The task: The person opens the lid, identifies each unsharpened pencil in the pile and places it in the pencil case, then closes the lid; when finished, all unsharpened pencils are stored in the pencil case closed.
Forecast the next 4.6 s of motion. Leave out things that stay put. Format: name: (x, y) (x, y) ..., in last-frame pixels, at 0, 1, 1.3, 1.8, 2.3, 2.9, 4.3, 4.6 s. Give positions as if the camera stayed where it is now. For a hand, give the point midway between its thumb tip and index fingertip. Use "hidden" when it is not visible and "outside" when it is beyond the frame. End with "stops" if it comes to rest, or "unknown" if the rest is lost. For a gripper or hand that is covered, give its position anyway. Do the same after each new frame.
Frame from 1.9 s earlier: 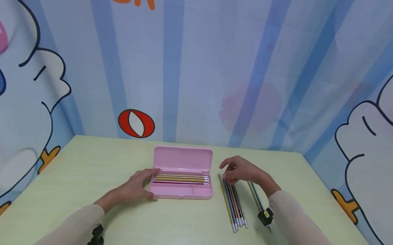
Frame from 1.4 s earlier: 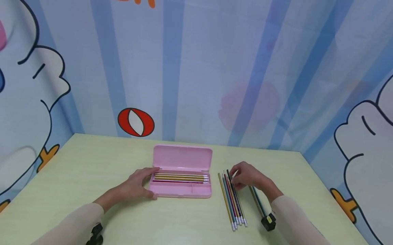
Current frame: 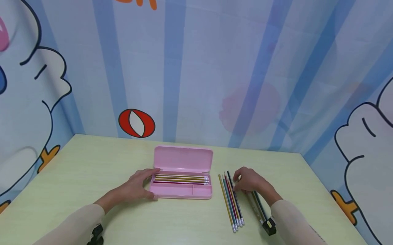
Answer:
dark blue striped pencil: (236, 197) (239, 197) (240, 197) (242, 197) (243, 193) (244, 196) (227, 186) (214, 183)
right hand: (230, 182) (230, 181) (231, 180) (231, 180) (235, 179) (229, 175) (214, 173) (203, 173)

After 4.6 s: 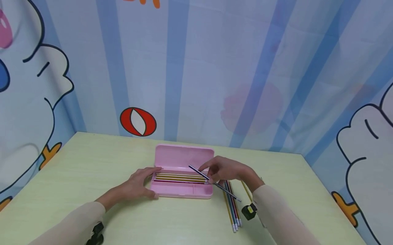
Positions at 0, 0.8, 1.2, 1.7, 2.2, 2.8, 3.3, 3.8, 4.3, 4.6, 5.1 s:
dark blue striped pencil: (214, 183) (195, 177) (194, 177) (191, 175) (186, 177) stops
right hand: (204, 172) (186, 168) (183, 167) (181, 168) (178, 172) (179, 171) (183, 168) (207, 169) (217, 179) (218, 183) (219, 186)

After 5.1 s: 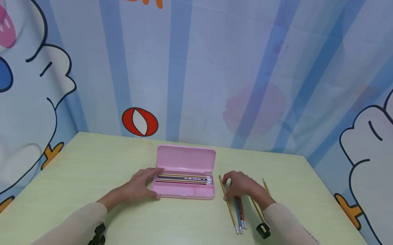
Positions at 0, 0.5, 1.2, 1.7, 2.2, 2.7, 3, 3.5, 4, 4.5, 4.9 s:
yellow unsharpened pencil: (228, 204) (231, 204) (236, 201) (235, 198) (234, 196) (236, 188) (236, 189) (236, 189) (215, 179) (195, 174) (186, 179)
right hand: (221, 187) (223, 185) (228, 185) (227, 180) (227, 183) (228, 181) (228, 179) (226, 176) (209, 172) (191, 170) (184, 174)

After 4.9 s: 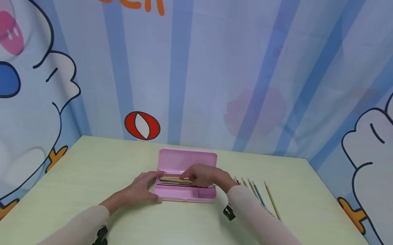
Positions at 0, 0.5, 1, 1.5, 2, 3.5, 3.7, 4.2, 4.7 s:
left hand: (165, 181) (166, 181) (166, 181) (165, 181) (165, 180) (163, 173) (164, 172) (164, 173) (168, 170)
right hand: (186, 176) (183, 177) (183, 178) (185, 176) (198, 162) (206, 154) (207, 155) (206, 164) (204, 175)

